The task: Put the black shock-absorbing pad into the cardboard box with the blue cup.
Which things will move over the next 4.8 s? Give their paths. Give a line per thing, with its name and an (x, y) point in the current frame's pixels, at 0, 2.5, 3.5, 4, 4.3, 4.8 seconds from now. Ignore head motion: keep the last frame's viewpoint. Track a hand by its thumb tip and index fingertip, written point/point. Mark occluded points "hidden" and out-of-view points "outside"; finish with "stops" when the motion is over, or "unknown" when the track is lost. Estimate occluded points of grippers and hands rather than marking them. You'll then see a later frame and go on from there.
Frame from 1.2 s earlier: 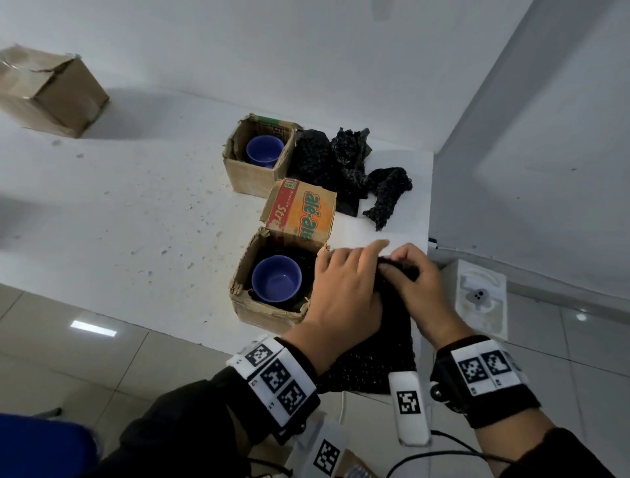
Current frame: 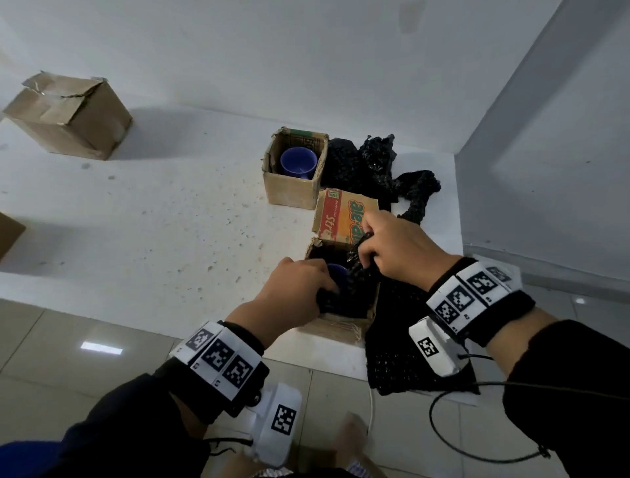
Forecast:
flat black bubble pad sheet: (404, 340) (404, 340) (404, 340) (409, 315) (400, 318) (419, 315)
right hand: (379, 259)/(372, 269) (301, 308)/(332, 308) (337, 302)/(366, 319) (445, 313)/(448, 294) (443, 320)/(459, 304) (461, 304)/(463, 303)

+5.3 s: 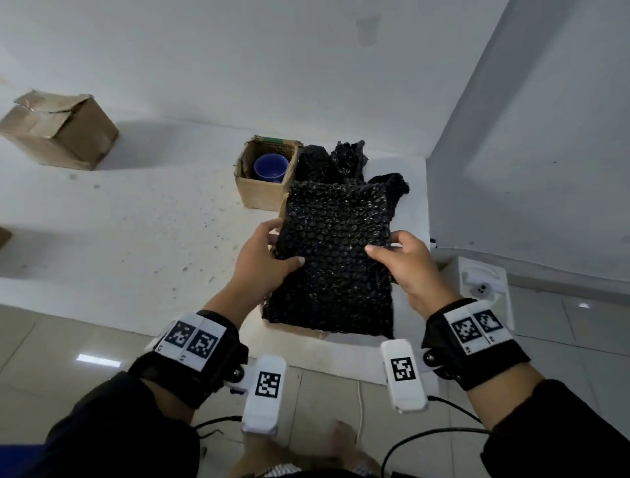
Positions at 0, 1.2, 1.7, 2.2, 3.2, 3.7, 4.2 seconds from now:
flat black bubble pad sheet: (333, 258) (309, 259) (309, 263) (310, 262) (292, 267) (289, 270) (283, 274)
left hand: (304, 258)/(284, 220) (236, 229)/(275, 234) unknown
right hand: (365, 246)/(372, 240) (280, 286)/(275, 250) (274, 285)/(277, 258) (265, 289)/(275, 251) (295, 281)/(278, 258) (287, 284)/(303, 258) (293, 279)/(284, 253)

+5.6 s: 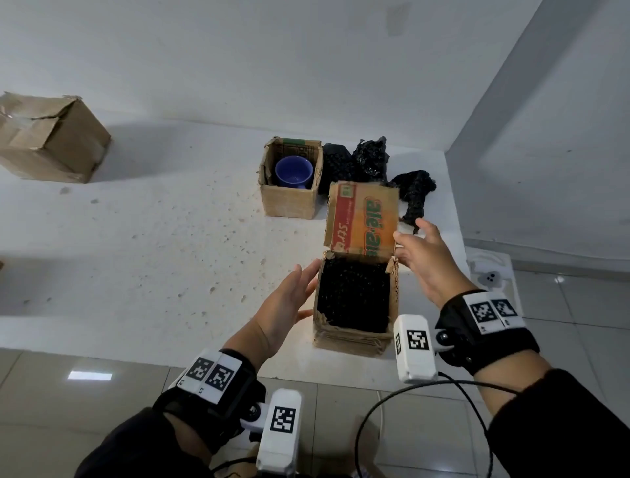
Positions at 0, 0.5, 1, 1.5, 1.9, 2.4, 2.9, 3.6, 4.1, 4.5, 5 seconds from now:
twisted black pad strip: (414, 190) (414, 190) (414, 190) (414, 190) (414, 190) (414, 190) (414, 190) (415, 183) (418, 184) (428, 131) (318, 120)
left hand: (304, 264)/(323, 262) (323, 269)/(331, 257) (328, 306)/(326, 263) (328, 307)/(325, 264) (329, 307)/(325, 264) (329, 307)/(326, 264) (329, 264)/(328, 240) (400, 189)/(411, 171) (398, 192)/(422, 172) (409, 138)/(425, 117) (296, 126)/(296, 116)
right hand: (395, 232)/(411, 218) (394, 303)/(381, 279) (363, 327)/(361, 295) (342, 334)/(348, 296) (345, 358)/(349, 298) (339, 345)/(347, 299) (350, 302)/(356, 290) (400, 201)/(425, 188) (419, 191)/(418, 189) (422, 136)/(420, 132) (335, 123)/(330, 114)

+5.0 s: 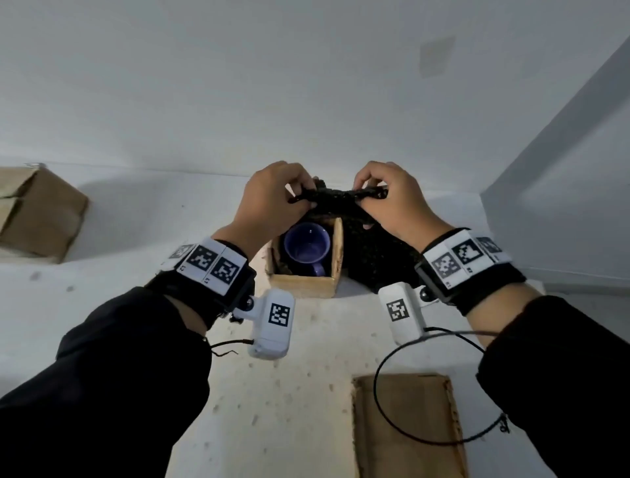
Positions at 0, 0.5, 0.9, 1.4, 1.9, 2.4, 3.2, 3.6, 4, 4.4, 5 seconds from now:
twisted black pad strip: (338, 199) (305, 222) (300, 226) (297, 231) (294, 232) (292, 235) (289, 239) (289, 236) hidden hidden hidden
crumpled shiny black pad: (399, 221) (399, 221) (399, 221) (399, 221) (399, 221) (399, 221) (399, 221) (399, 221) (399, 221) (407, 223) (400, 206)
left hand: (308, 203)/(308, 194) (274, 234)/(282, 216) (254, 224)/(279, 217) (250, 223)/(278, 216) (251, 226)/(278, 216) (254, 228)/(278, 217) (254, 228)/(278, 216) (255, 228)/(279, 216) (294, 217)/(294, 203) (392, 231)/(414, 204) (400, 205)/(398, 201)
right hand: (359, 200)/(354, 193) (332, 232)/(327, 235) (317, 253)/(317, 219) (311, 234)/(314, 215) (293, 236)/(305, 226) (289, 248)/(288, 226) (284, 254)/(281, 224) (298, 254)/(292, 224) (341, 232)/(323, 205) (401, 239)/(418, 219) (409, 213)/(408, 205)

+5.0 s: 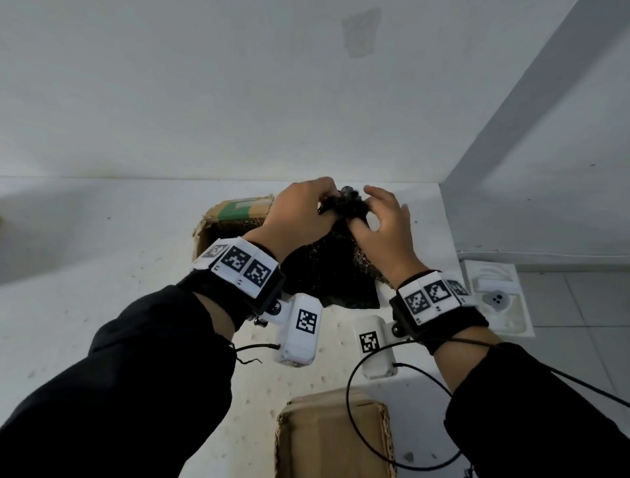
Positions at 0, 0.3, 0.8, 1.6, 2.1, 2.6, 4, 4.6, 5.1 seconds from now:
crumpled shiny black pad: (345, 206) (306, 174) (241, 247) (266, 270) (259, 282) (235, 289) hidden hidden hidden
rolled black bubble pad: hidden (319, 233) (319, 233) (319, 233) (319, 233) (319, 233) (361, 240) (360, 185) (237, 193)
left hand: (337, 208)/(335, 204) (293, 173)/(282, 176) (217, 264)/(214, 254) (139, 255)/(192, 237) (154, 260)/(196, 236) (163, 257)/(194, 238) (345, 243)/(375, 215) (335, 175)/(336, 155) (217, 207)/(210, 195)
right hand: (349, 217)/(349, 207) (298, 201)/(317, 177) (250, 254)/(234, 246) (247, 287)/(257, 267) (256, 282)/(260, 287) (221, 286)/(262, 302) (358, 261)/(373, 253) (384, 181)/(376, 175) (283, 181)/(259, 176)

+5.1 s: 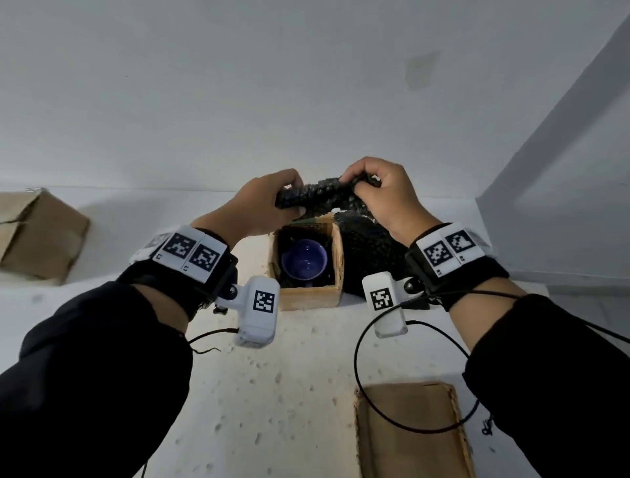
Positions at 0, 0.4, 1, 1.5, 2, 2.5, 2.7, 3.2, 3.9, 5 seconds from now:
rolled black bubble pad: (325, 195) (289, 226) (283, 242) (275, 247) (281, 249) (284, 251) (284, 255) (281, 252) (283, 253) (286, 248)
left hand: (299, 209)/(296, 198) (282, 234)/(279, 233) (260, 242)/(273, 224) (254, 238)/(271, 225) (245, 236)/(268, 224) (253, 234)/(275, 225) (251, 236)/(274, 223) (256, 232)/(274, 223) (255, 240)/(273, 227) (257, 239)/(275, 228)
right hand: (357, 188)/(341, 183) (324, 226)/(315, 228) (303, 261)/(303, 234) (284, 258)/(278, 232) (276, 272)/(286, 255) (282, 274)/(290, 260) (280, 276)/(281, 252) (280, 267)/(283, 269) (282, 266)/(280, 257) (279, 266)/(307, 232)

